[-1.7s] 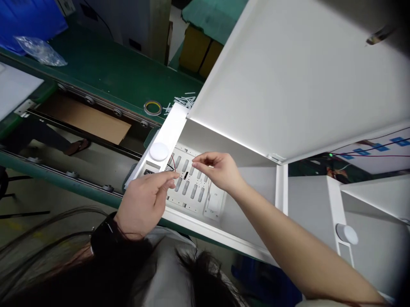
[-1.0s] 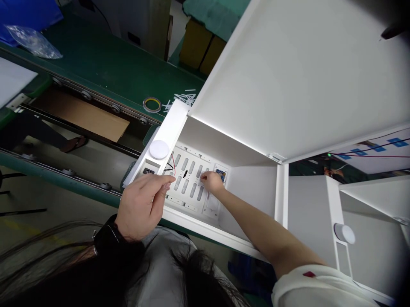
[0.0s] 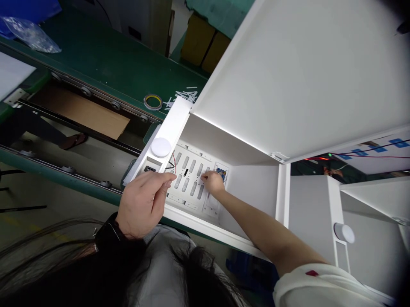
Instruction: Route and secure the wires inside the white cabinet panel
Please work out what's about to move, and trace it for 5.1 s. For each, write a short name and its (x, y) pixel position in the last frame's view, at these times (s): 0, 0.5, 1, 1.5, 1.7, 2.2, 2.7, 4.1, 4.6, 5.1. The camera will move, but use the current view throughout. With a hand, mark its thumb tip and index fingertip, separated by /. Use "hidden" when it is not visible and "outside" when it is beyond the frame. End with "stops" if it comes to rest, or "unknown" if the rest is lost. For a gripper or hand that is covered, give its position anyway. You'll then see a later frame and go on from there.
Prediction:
small black adhesive strip: hidden hidden (181, 176) (203, 183) (202, 181) (202, 180) stops
left hand: (167, 184)/(175, 177) (166, 183)/(175, 177) (175, 172)/(179, 178) (155, 176)/(160, 175) (154, 176)/(160, 174) (155, 177)/(162, 175) (155, 176)/(162, 174) (150, 173)/(153, 158) stops
right hand: (204, 178)/(202, 179) (205, 180)/(204, 181) (181, 176)/(186, 179) (203, 179)/(207, 181) (201, 184)/(206, 185) (200, 184)/(204, 186) (203, 175)/(209, 181) (177, 164)/(174, 164) (177, 165)/(175, 165) unknown

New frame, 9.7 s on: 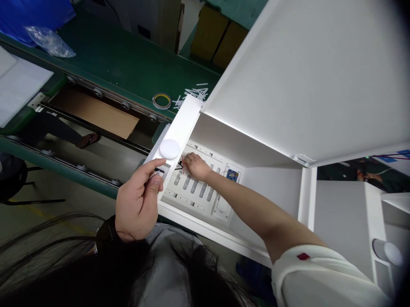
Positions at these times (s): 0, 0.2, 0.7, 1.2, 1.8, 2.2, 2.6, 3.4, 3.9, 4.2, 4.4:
left hand: (158, 176)/(162, 160) (157, 174)/(165, 160) (175, 167)/(180, 167) (160, 173)/(161, 179) (159, 174)/(162, 179) (159, 171)/(162, 178) (159, 172)/(162, 179) (166, 171)/(170, 177) (215, 219)/(232, 206) (212, 224)/(220, 234) (202, 224)/(207, 239)
right hand: (188, 163)/(186, 163) (202, 155)/(199, 156) (198, 170)/(197, 167) (194, 161)/(191, 161) (180, 166)/(179, 165) (182, 166)/(180, 167) (183, 165)/(182, 161) (205, 156)/(206, 152) (228, 223)/(237, 204) (218, 230)/(215, 228) (215, 223)/(205, 222)

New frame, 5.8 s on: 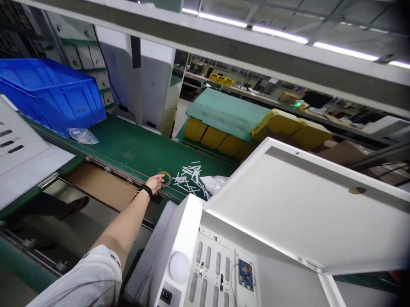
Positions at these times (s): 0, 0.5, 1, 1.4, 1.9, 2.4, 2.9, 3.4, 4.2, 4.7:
tape roll with yellow core: (164, 178) (162, 179) (176, 183) (200, 298) outside outside outside outside (160, 178) (159, 179)
red and black wires: (185, 276) (185, 276) (185, 276) (185, 276) (185, 276) (185, 276) (185, 276) (185, 276) (185, 276) (181, 262)
left hand: (164, 175)/(164, 177) (167, 184)/(165, 183) (168, 197)/(169, 197) outside unknown

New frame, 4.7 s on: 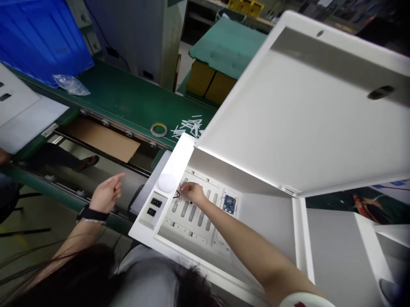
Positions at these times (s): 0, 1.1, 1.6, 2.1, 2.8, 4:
left hand: (121, 175)/(125, 175) (121, 221)/(124, 230) (123, 219)/(127, 225) (120, 219)/(124, 224) (116, 226)/(119, 232) (114, 229)/(118, 234)

